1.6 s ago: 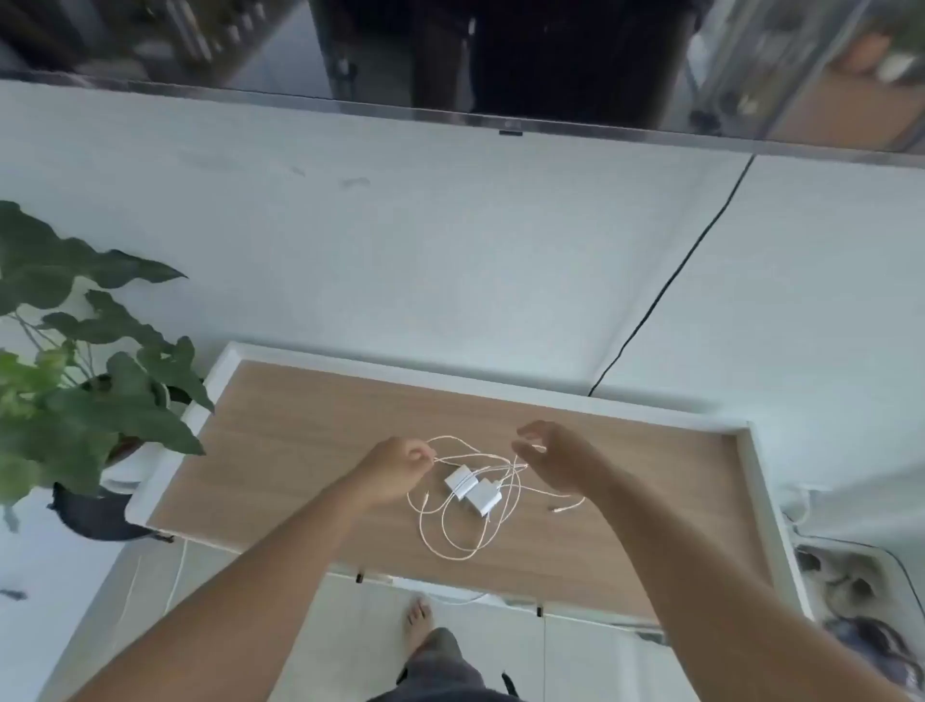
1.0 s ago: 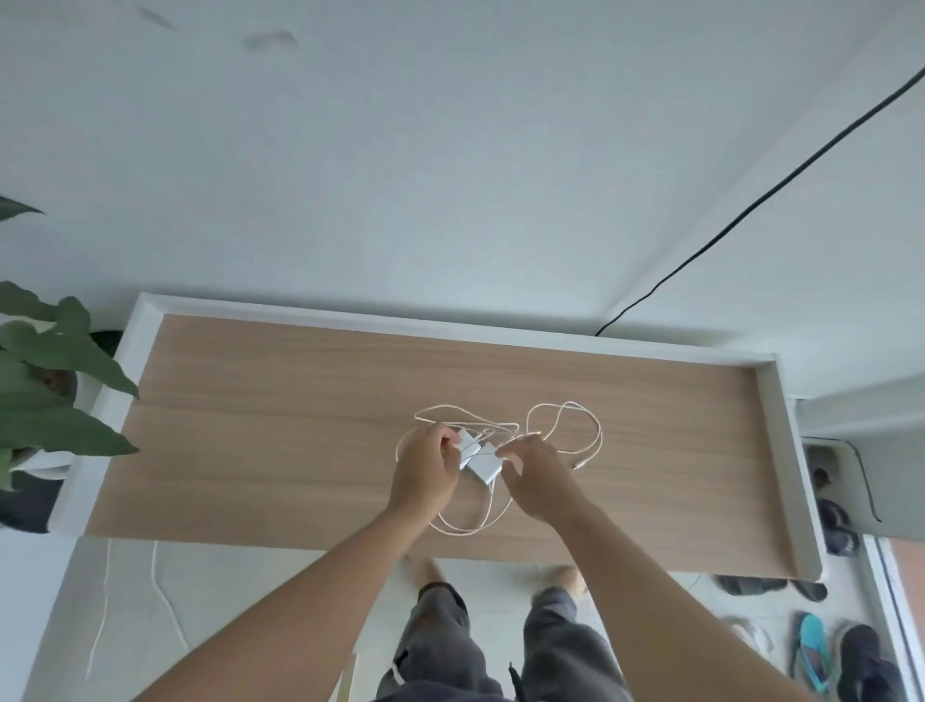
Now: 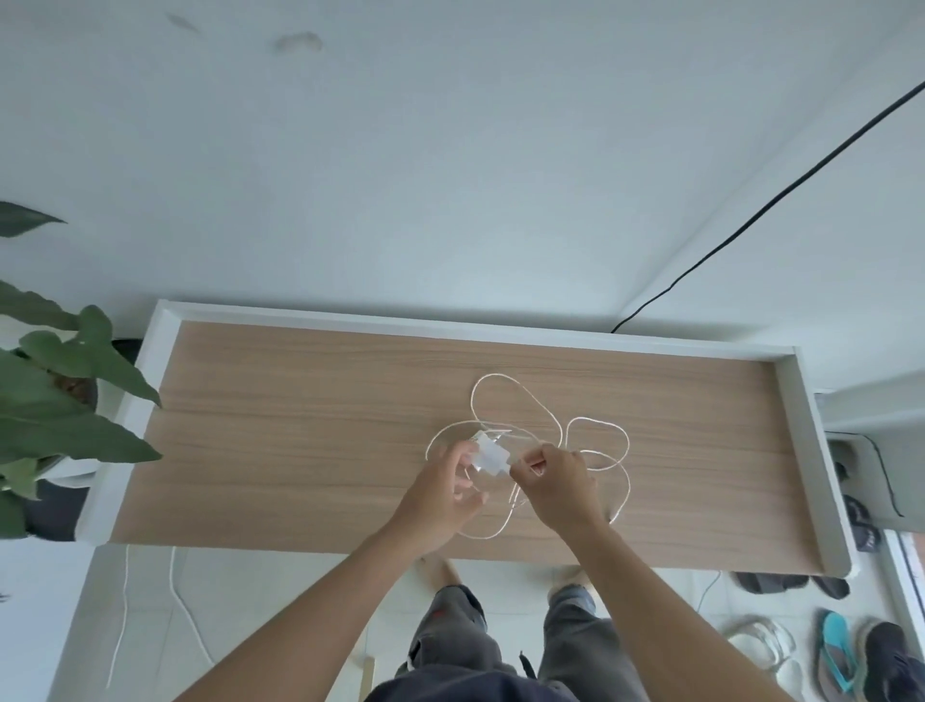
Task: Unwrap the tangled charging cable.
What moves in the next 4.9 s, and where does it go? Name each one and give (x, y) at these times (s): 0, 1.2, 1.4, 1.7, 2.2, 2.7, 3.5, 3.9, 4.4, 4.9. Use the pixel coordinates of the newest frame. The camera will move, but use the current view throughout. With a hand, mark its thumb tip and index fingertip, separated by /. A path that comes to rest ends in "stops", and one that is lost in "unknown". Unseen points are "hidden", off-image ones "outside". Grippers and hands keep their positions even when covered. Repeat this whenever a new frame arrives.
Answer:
slim white charger with cable: (491, 457) (463, 471) (420, 448) (320, 405) (363, 408) (403, 393) (343, 354) (407, 385) (266, 337) (350, 373)
square white charger with long cable: (480, 440) (480, 440) (470, 457) (376, 646) stops
left hand: (482, 490)/(482, 452) (458, 492)/(460, 462) (414, 472)/(415, 436) (319, 429)/(307, 401) (359, 417)/(376, 418) (406, 416)/(389, 400) (364, 387)/(327, 352) (419, 425)/(412, 383) (293, 344)/(262, 347) (375, 394)/(366, 376)
right hand: (514, 462)/(519, 468) (505, 484)/(495, 454) (497, 452)/(498, 451) (495, 424)/(505, 438) (430, 398)/(419, 431) (420, 431)/(425, 464) (491, 386)/(476, 413) (448, 397)/(449, 414) (485, 392)/(506, 420) (446, 400)/(446, 411)

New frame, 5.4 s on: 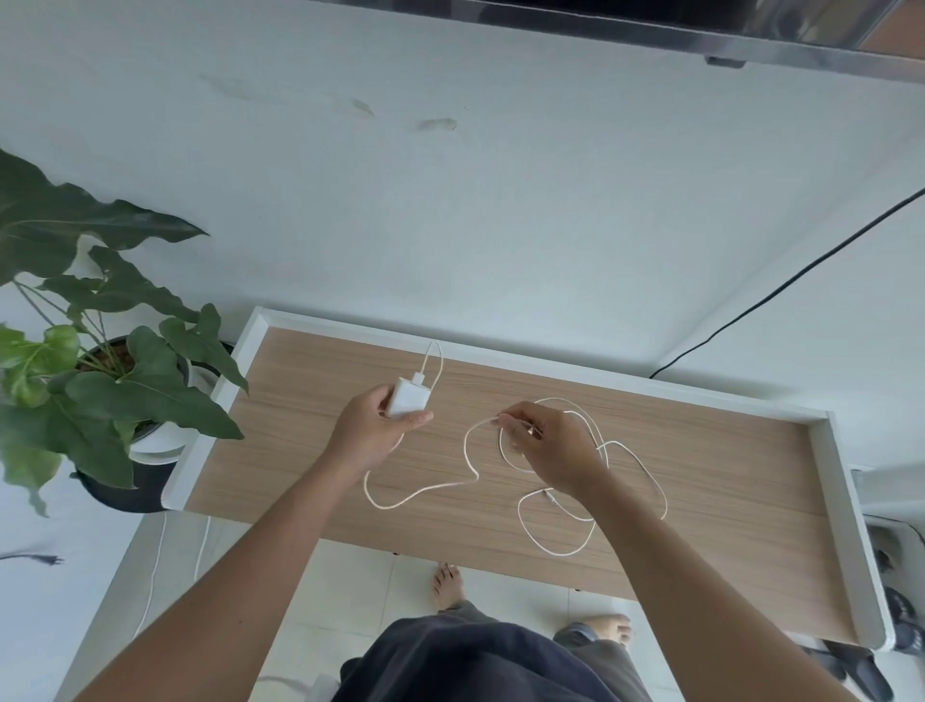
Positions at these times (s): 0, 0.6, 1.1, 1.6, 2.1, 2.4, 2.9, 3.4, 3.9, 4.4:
slim white charger with cable: (408, 398) (334, 367) (379, 406) (356, 393) stops
square white charger with long cable: (556, 470) (556, 470) (556, 470) (556, 470) (556, 470) (556, 470) (546, 446) (549, 427) (464, 410) (420, 473)
left hand: (431, 415)/(417, 398) (343, 367)/(338, 356) (375, 413)/(377, 395) (417, 387)/(410, 384) (493, 376)/(504, 386) (502, 382)/(510, 382) (536, 459)/(547, 432) (559, 437)/(540, 417) (463, 394)/(464, 403) (441, 473)/(437, 456)
right hand: (505, 419)/(499, 428) (587, 332)/(573, 334) (689, 418)/(683, 423) (680, 431)/(676, 433) (726, 432)/(715, 444) (757, 444)/(769, 405) (693, 480)/(696, 452) (610, 464)/(614, 433) (533, 426)/(533, 446) (471, 432)/(474, 443)

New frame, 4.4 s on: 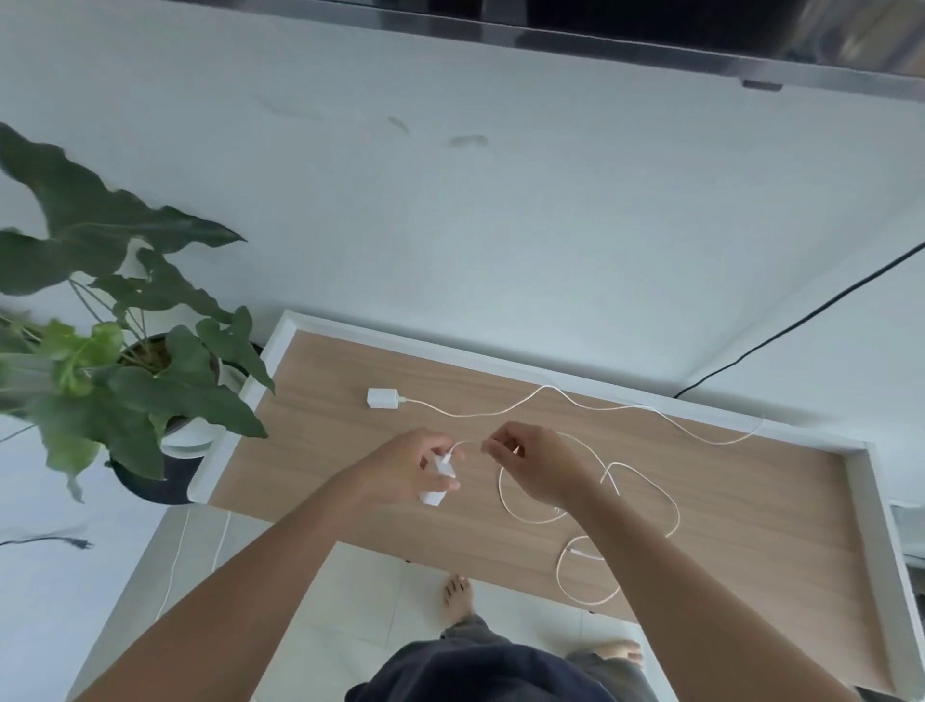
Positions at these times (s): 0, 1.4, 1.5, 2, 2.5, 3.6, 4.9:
square white charger with long cable: (437, 482) (350, 474) (351, 475) (353, 477) (358, 476) (465, 524) (447, 512)
left hand: (458, 483)/(454, 465) (495, 463)/(493, 465) (471, 441)/(479, 454) (511, 450)/(516, 435) (457, 392)/(454, 407) (770, 533)/(764, 469) (676, 513)/(667, 509)
right hand: (489, 444)/(492, 454) (522, 457)/(524, 469) (526, 455)/(527, 467) (552, 463)/(548, 475) (627, 474)/(622, 485) (809, 523)/(799, 531) (812, 493)/(794, 478)

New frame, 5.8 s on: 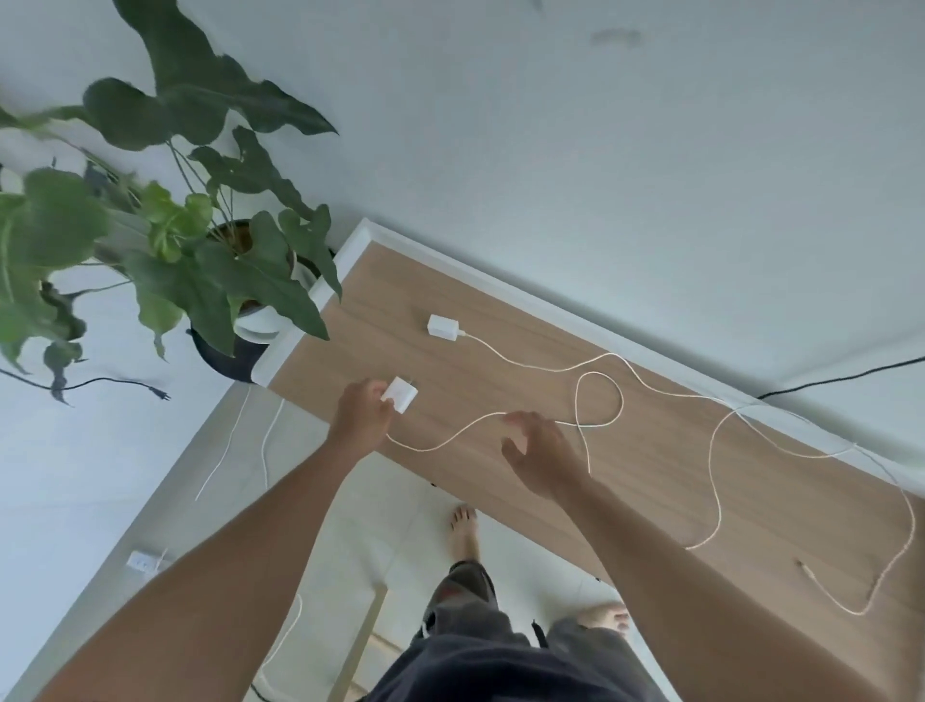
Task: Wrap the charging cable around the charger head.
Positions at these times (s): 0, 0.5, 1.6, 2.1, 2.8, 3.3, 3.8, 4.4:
square white charger with long cable: (399, 394) (397, 386) (486, 373) (555, 369) (569, 366) (539, 347) (598, 381) (574, 339)
left hand: (388, 406)/(386, 408) (408, 409)/(393, 394) (479, 367)/(488, 367) (536, 375)/(544, 367) (554, 366)/(554, 356) (536, 346)/(531, 329) (567, 362)/(591, 332) (549, 334)/(554, 321)
right hand: (506, 442)/(502, 422) (473, 457)/(479, 417) (549, 346)/(549, 373) (577, 367)/(565, 378) (569, 393)/(556, 416) (603, 361)/(595, 393) (617, 317)/(625, 340) (578, 373)/(566, 394)

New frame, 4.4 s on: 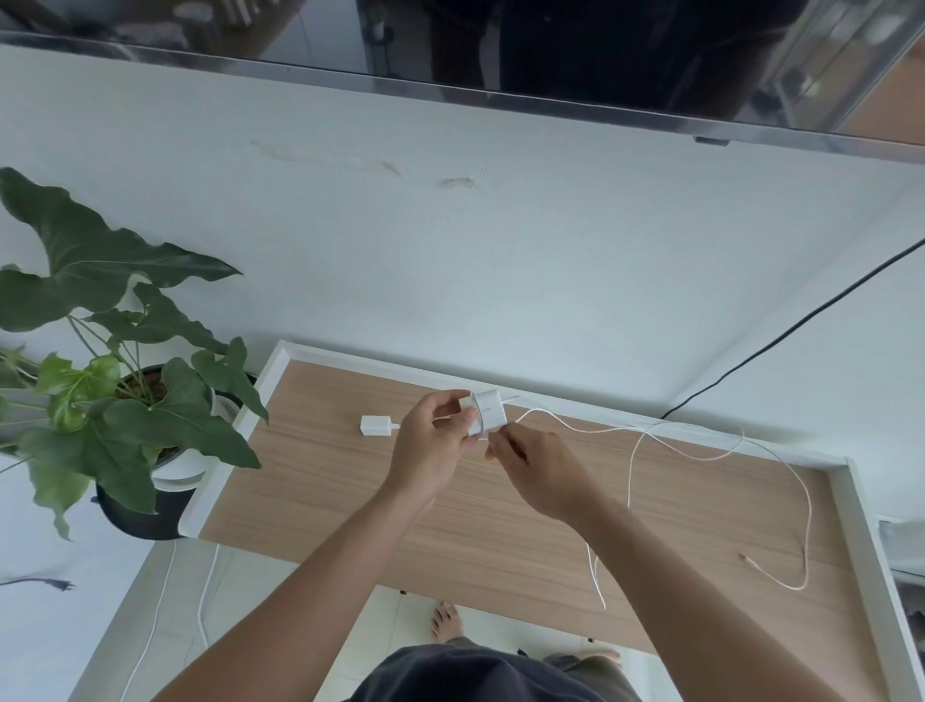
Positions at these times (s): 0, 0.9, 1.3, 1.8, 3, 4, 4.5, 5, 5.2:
square white charger with long cable: (484, 411) (508, 441) (482, 423) (504, 466) (497, 417) (516, 419) (494, 439) (525, 452) (529, 432)
left hand: (468, 409)/(470, 397) (484, 437)/(501, 412) (462, 419)/(467, 401) (469, 451)/(503, 429) (492, 416)/(482, 401) (497, 418)/(500, 405) (486, 429)/(490, 411) (502, 436)/(515, 414) (503, 428)/(514, 410)
right hand: (501, 438)/(496, 460) (521, 412)/(538, 439) (493, 463)/(489, 479) (516, 413)/(534, 422) (494, 442)/(494, 466) (522, 437)/(511, 462) (513, 445)/(525, 456) (539, 401)/(550, 414) (540, 416)/(554, 440)

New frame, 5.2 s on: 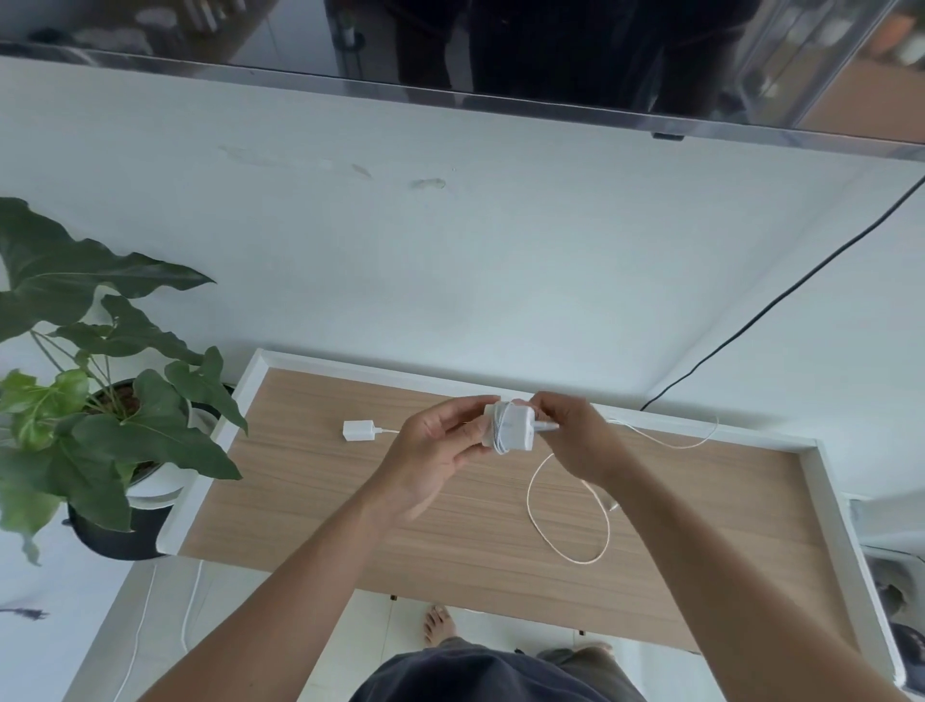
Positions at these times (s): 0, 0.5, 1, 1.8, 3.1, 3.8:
square white charger with long cable: (510, 427) (479, 412) (499, 431) (475, 429) (494, 411) (511, 447)
left hand: (484, 425)/(494, 406) (469, 405)/(464, 389) (476, 427)/(486, 408) (466, 418)/(468, 400) (476, 406)/(472, 395) (485, 432)/(501, 414)
right hand: (521, 411)/(535, 434) (498, 441)/(496, 463) (528, 396)/(537, 424) (501, 420)/(497, 436) (507, 438)/(498, 463) (546, 380)/(539, 407)

